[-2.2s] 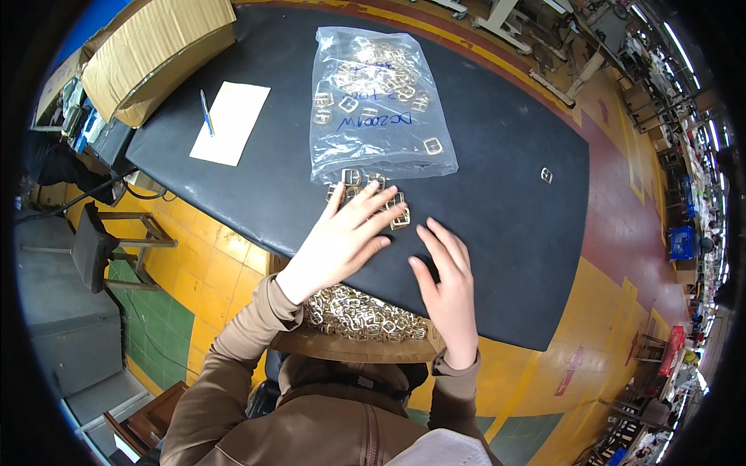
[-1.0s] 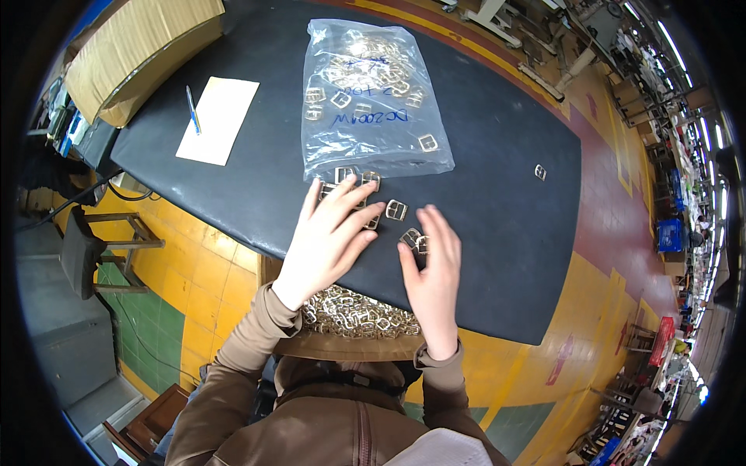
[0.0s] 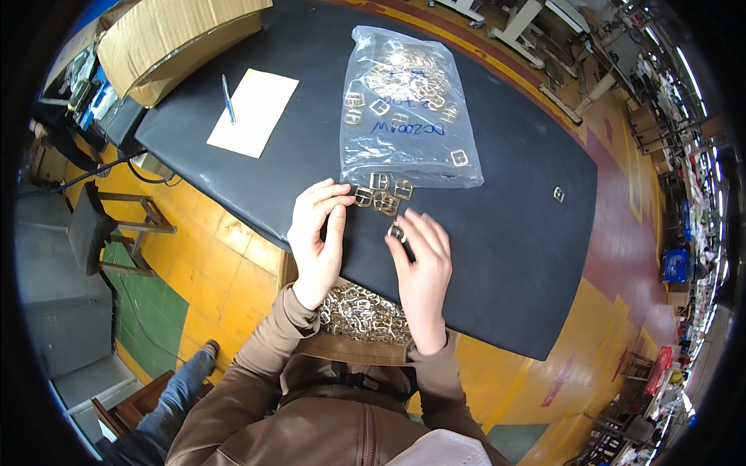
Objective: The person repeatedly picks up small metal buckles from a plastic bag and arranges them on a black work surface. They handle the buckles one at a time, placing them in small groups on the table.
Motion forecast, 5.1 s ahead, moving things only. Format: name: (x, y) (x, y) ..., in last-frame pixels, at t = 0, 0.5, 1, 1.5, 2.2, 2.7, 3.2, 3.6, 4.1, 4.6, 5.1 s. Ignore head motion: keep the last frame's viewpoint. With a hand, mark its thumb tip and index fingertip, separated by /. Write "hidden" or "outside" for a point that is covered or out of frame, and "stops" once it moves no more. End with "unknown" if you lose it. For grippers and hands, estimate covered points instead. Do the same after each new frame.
gold metal buckle: (459, 157) (459, 157) (459, 157) (459, 157) (459, 157) (422, 214) hidden hidden hidden hidden hidden
left hand: (337, 205)/(348, 199) (356, 207)/(362, 200) (370, 209)/(371, 197) (358, 208)/(359, 195) (446, 186)/(447, 145) (416, 221)/(425, 202) (395, 203)/(398, 171) (430, 124)/(418, 83) (416, 231)/(424, 193) (390, 205)/(395, 181) (397, 201)/(407, 179)
right hand: (388, 239)/(401, 220) (404, 242)/(411, 222) (394, 290)/(395, 266) (380, 196)/(377, 171) (419, 331)/(413, 313) (428, 318)/(425, 300) (376, 275)/(369, 249) (389, 336)/(385, 315) (417, 299)/(417, 273) (400, 235)/(402, 210) (418, 304)/(414, 276)

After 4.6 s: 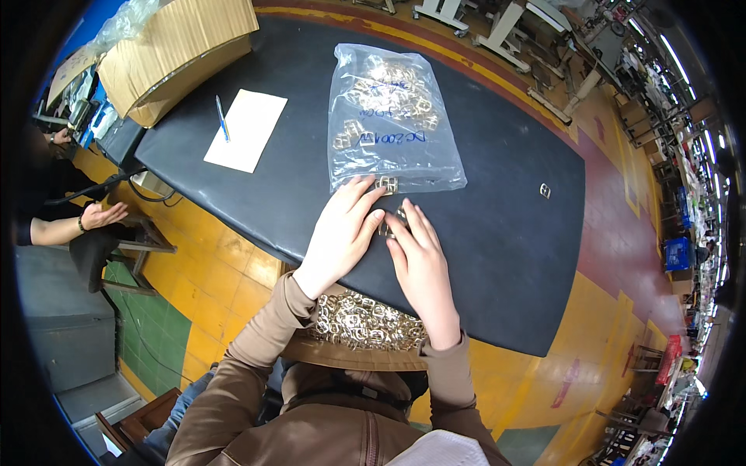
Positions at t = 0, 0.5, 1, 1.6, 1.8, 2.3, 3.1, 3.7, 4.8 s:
pile of gold metal buckles: (393, 94) (393, 94) (393, 94) (393, 94) (393, 94) (393, 94) (393, 94) (393, 94) (406, 115)
gold metal buckle: hidden hidden hidden (399, 210) (406, 239) (402, 246) hidden hidden hidden
left hand: (378, 212)/(382, 189) (385, 208)/(394, 187) (386, 203)/(379, 169) (402, 245)/(412, 203) (388, 255)/(405, 214) (391, 247)/(407, 213) (362, 228)/(365, 215) (403, 208)/(397, 169) (395, 30)/(383, 30)
right hand: (390, 241)/(391, 217) (410, 306)/(404, 278) (379, 298)/(377, 266) (424, 307)/(421, 283) (414, 262)/(422, 227) (406, 259)/(403, 243) (386, 250)/(385, 220) (363, 348)/(355, 321) (444, 278)/(443, 261)

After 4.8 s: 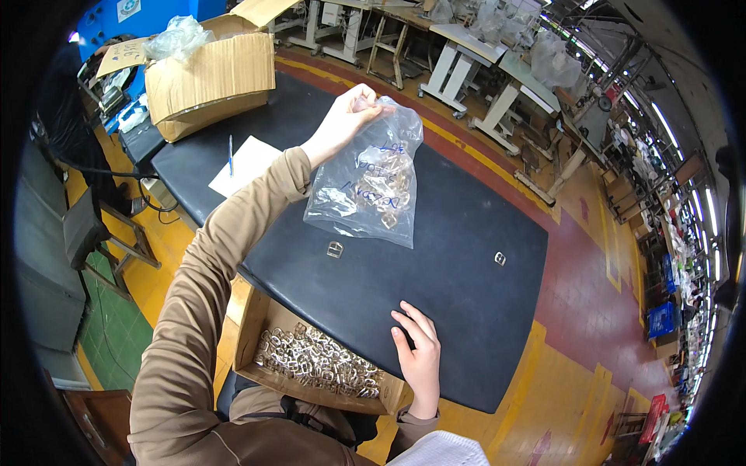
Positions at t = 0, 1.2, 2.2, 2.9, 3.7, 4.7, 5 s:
clear plastic bag with blue writing: (371, 175) (364, 153) (270, 135) (286, 111) (295, 137) stops
pile of gold metal buckles: (382, 184) (366, 223) stops
gold metal buckle: hidden hidden hidden hidden hidden (414, 270) (405, 286)
left hand: (379, 109)/(370, 108) (359, 94)/(345, 89) (209, 129)/(195, 133) (222, 95)/(211, 89) (374, 275)/(373, 267) (209, 187)/(206, 185) (213, 195)/(209, 191)
right hand: (394, 327)/(395, 313) (396, 328)/(397, 314) (385, 251)/(390, 225) (393, 252)/(396, 233) (399, 265)/(406, 242) (407, 286)/(402, 270) (407, 303)/(407, 287)

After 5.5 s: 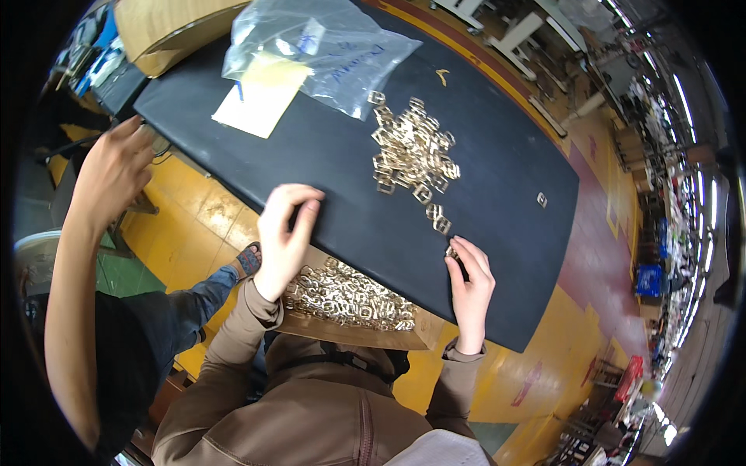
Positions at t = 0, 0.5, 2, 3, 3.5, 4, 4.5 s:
left hand: (312, 202)/(316, 195) (420, 245)/(432, 226) (374, 233)/(385, 217) (350, 222)/(364, 202) (390, 197)/(401, 168) (364, 234)/(375, 231) (376, 233)/(384, 213)
right hand: (449, 258)/(456, 236) (387, 318)/(377, 301) (413, 235)/(414, 216) (372, 241)/(371, 216) (379, 320)/(371, 304) (393, 236)/(391, 212) (391, 251)/(401, 222)

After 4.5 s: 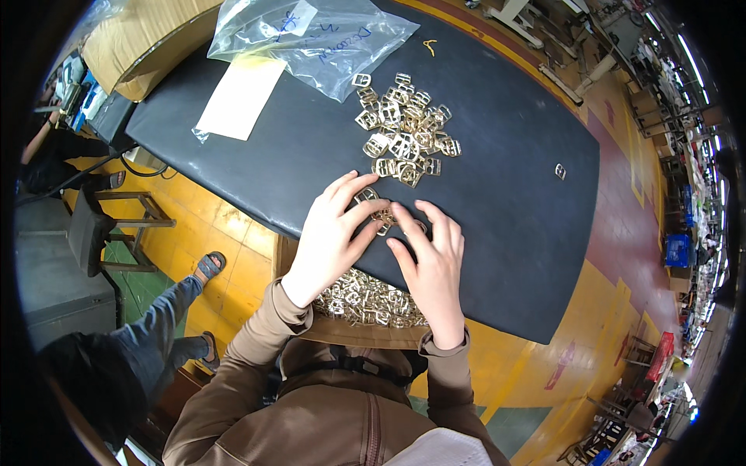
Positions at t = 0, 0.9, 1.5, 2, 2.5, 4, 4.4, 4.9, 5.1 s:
gold metal buckle: (366, 197) (366, 197) (366, 197) (383, 210) hidden hidden hidden hidden hidden
left hand: (375, 224)/(380, 202) (351, 223)/(368, 213) (349, 205)/(363, 177) (368, 217)/(390, 200) (382, 194)/(397, 173) (369, 201)/(389, 184) (382, 187)/(392, 158) (366, 184)/(375, 181) (364, 179)/(375, 170)
right hand: (394, 242)/(401, 210) (420, 259)/(425, 232) (375, 258)/(368, 233) (393, 291)/(386, 268) (376, 301)/(363, 286) (391, 258)/(394, 221) (359, 294)/(351, 269) (377, 225)/(379, 188) (369, 245)/(367, 214)

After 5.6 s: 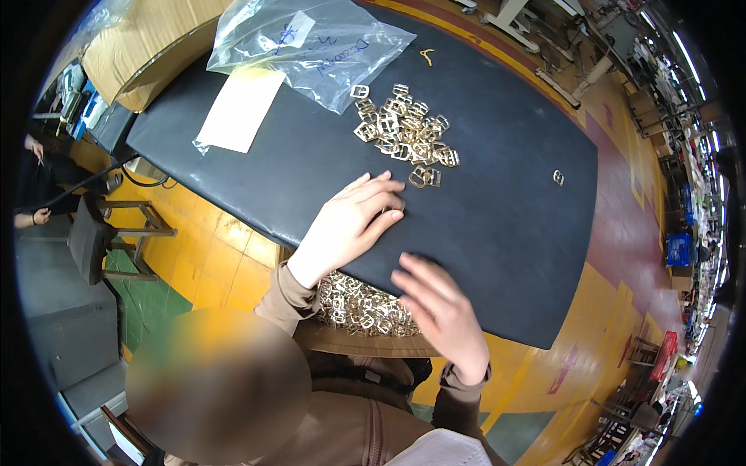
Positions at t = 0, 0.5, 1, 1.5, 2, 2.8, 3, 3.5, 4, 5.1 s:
gold metal buckle: hidden hidden hidden hidden (442, 177) (475, 195) (475, 195) (475, 195) hidden hidden
gold metal buckle: hidden hidden hidden hidden (407, 196) (407, 195) (407, 195) (421, 226) (374, 275) hidden
left hand: (395, 216)/(399, 204) (406, 202)/(415, 176) (393, 234)/(403, 225) (424, 187)/(439, 155) (391, 222)/(401, 211) (390, 218)/(402, 203) (393, 221)/(404, 204) (398, 240)/(413, 227) (371, 193)/(378, 180) (362, 194)/(377, 178)
right hand: (400, 297)/(397, 274) (345, 316)/(337, 288) (408, 230)/(419, 196) (371, 338)/(361, 313) (450, 198)/(445, 172) (499, 196)/(502, 185) (477, 245)/(480, 217) (447, 250)/(453, 212) (381, 308)/(376, 272) (416, 255)/(412, 221)

